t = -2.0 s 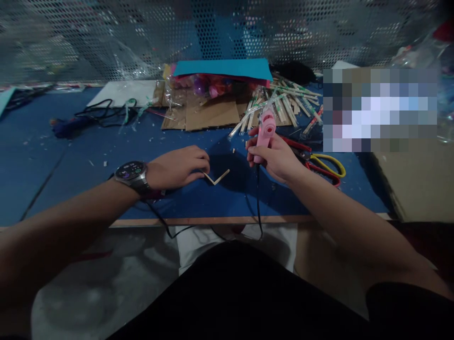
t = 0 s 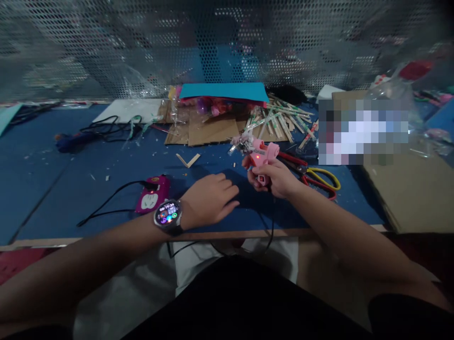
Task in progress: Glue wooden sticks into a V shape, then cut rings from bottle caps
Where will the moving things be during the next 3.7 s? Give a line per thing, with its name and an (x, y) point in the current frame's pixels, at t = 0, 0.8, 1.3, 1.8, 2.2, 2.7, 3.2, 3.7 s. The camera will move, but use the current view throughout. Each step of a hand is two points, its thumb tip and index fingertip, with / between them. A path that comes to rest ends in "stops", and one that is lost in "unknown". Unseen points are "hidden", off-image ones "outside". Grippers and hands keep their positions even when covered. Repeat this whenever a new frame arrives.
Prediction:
pink hot glue gun: (260, 157) (249, 161) (242, 168) (242, 167) (238, 171) (241, 170) (237, 169) (238, 168)
left hand: (238, 203)/(231, 199) (259, 231)/(260, 226) (256, 234)/(258, 230) (257, 243)/(262, 236) (257, 243)/(261, 237) (256, 244)/(260, 238) (256, 246)/(257, 239) (256, 244)/(255, 237)
right hand: (251, 172)/(247, 165) (242, 179)/(243, 171) (238, 186)/(238, 155) (239, 183)/(244, 149) (237, 188)/(236, 154) (243, 179)/(241, 164) (227, 157)/(223, 156) (204, 111)/(198, 108)

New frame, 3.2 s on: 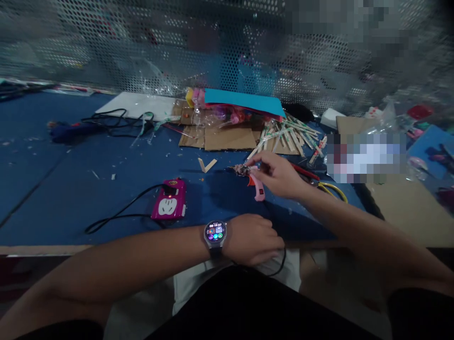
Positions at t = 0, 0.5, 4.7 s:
right hand: (253, 166)/(247, 164) (224, 117)/(218, 113) unknown

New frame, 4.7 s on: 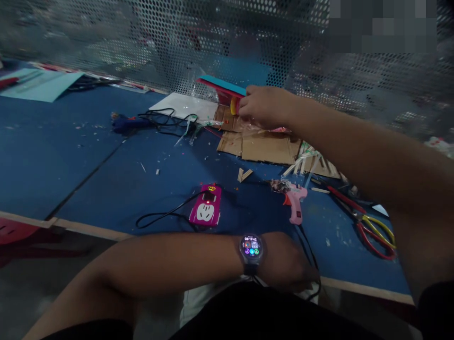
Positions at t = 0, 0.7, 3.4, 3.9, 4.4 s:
clear plastic bag of bottle caps: hidden (310, 106) (286, 115) (285, 117) (282, 120)
blue and red craft sheets: hidden (251, 83) (236, 105) stops

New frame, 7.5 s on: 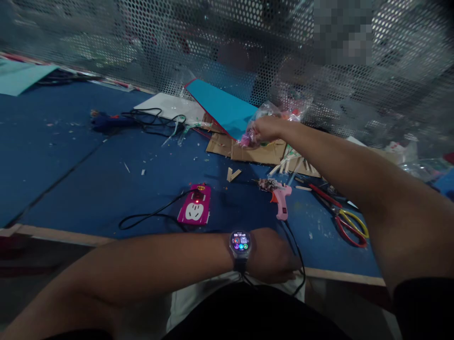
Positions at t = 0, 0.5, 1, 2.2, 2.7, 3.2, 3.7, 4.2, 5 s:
purple bottle cap: hidden hidden hidden hidden hidden (265, 125) (307, 193) (307, 215) (308, 215)
purple bottle cap: hidden hidden hidden hidden hidden (262, 115) (305, 183) (298, 206) (299, 205)
pair of orange bottle caps: hidden hidden hidden hidden hidden (276, 119) (324, 188) (316, 207) (313, 198)
left hand: (294, 279)/(283, 270) (293, 279)/(284, 270) (293, 278)/(284, 270) (293, 280)/(283, 270) (293, 280)/(283, 270) (295, 280)/(289, 270) (301, 268)/(294, 264) (302, 255)/(298, 258) (302, 253)/(299, 258)

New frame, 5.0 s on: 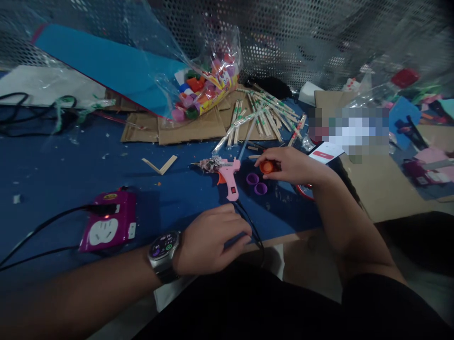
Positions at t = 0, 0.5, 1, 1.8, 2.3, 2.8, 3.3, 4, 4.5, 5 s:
purple bottle cap: (260, 189) (260, 189) (260, 189) (260, 189) (260, 189) (245, 192) (215, 185) (229, 221) (218, 205) (209, 192)
red and black utility knife: (274, 159) (274, 159) (274, 159) (281, 139) (262, 165) (261, 165) (255, 171) (245, 179) (250, 169) (244, 180)
short thin pale stick: (255, 157) (257, 157) (299, 126) hidden hidden hidden hidden hidden hidden hidden
left hand: (249, 237)/(250, 241) (251, 239)/(250, 241) (252, 241)/(241, 247) (252, 236)/(236, 241) (248, 229)/(237, 235) (242, 209)/(235, 185) (214, 187)/(224, 176) (228, 203)/(226, 201) (251, 229)/(234, 226) (220, 193)/(216, 184)
right hand: (265, 175)/(255, 167) (268, 162)/(261, 157) (300, 131)/(290, 133) (276, 147)/(275, 145) (254, 177)/(254, 171) (248, 187)/(250, 187) (252, 177)/(241, 181) (242, 195)/(237, 181) (258, 173)/(240, 166) (248, 196)/(241, 179)

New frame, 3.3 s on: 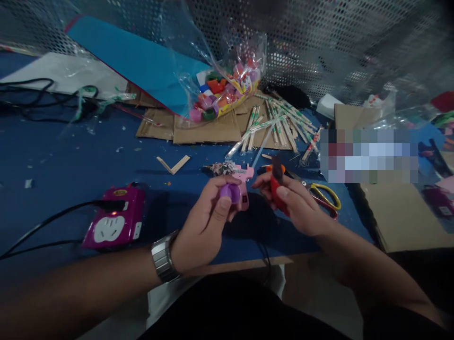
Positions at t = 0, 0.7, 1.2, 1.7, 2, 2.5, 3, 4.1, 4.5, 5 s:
purple bottle cap: (230, 194) (242, 235) (230, 215) (220, 199) (226, 193) (222, 190) (228, 192) (231, 208) stops
red and black utility knife: (277, 185) (263, 191) (274, 182) (266, 194) (262, 200) (253, 208) (258, 197) (259, 220) stops
left hand: (230, 196)/(239, 184) (242, 215)/(239, 211) (261, 244)/(242, 237) (231, 201)/(229, 191) (232, 184)/(235, 190) (228, 186)/(234, 186) (231, 199)/(239, 182) (249, 232)/(242, 206) (252, 226)/(239, 205) (252, 222)/(239, 202)
right hand: (269, 189)/(256, 191) (254, 206)/(250, 190) (277, 186)/(256, 175) (264, 210)/(257, 189) (253, 214)/(250, 190) (253, 218)/(243, 198) (261, 206)/(249, 194) (258, 237)/(249, 227) (261, 236)/(248, 222) (262, 234)/(248, 220)

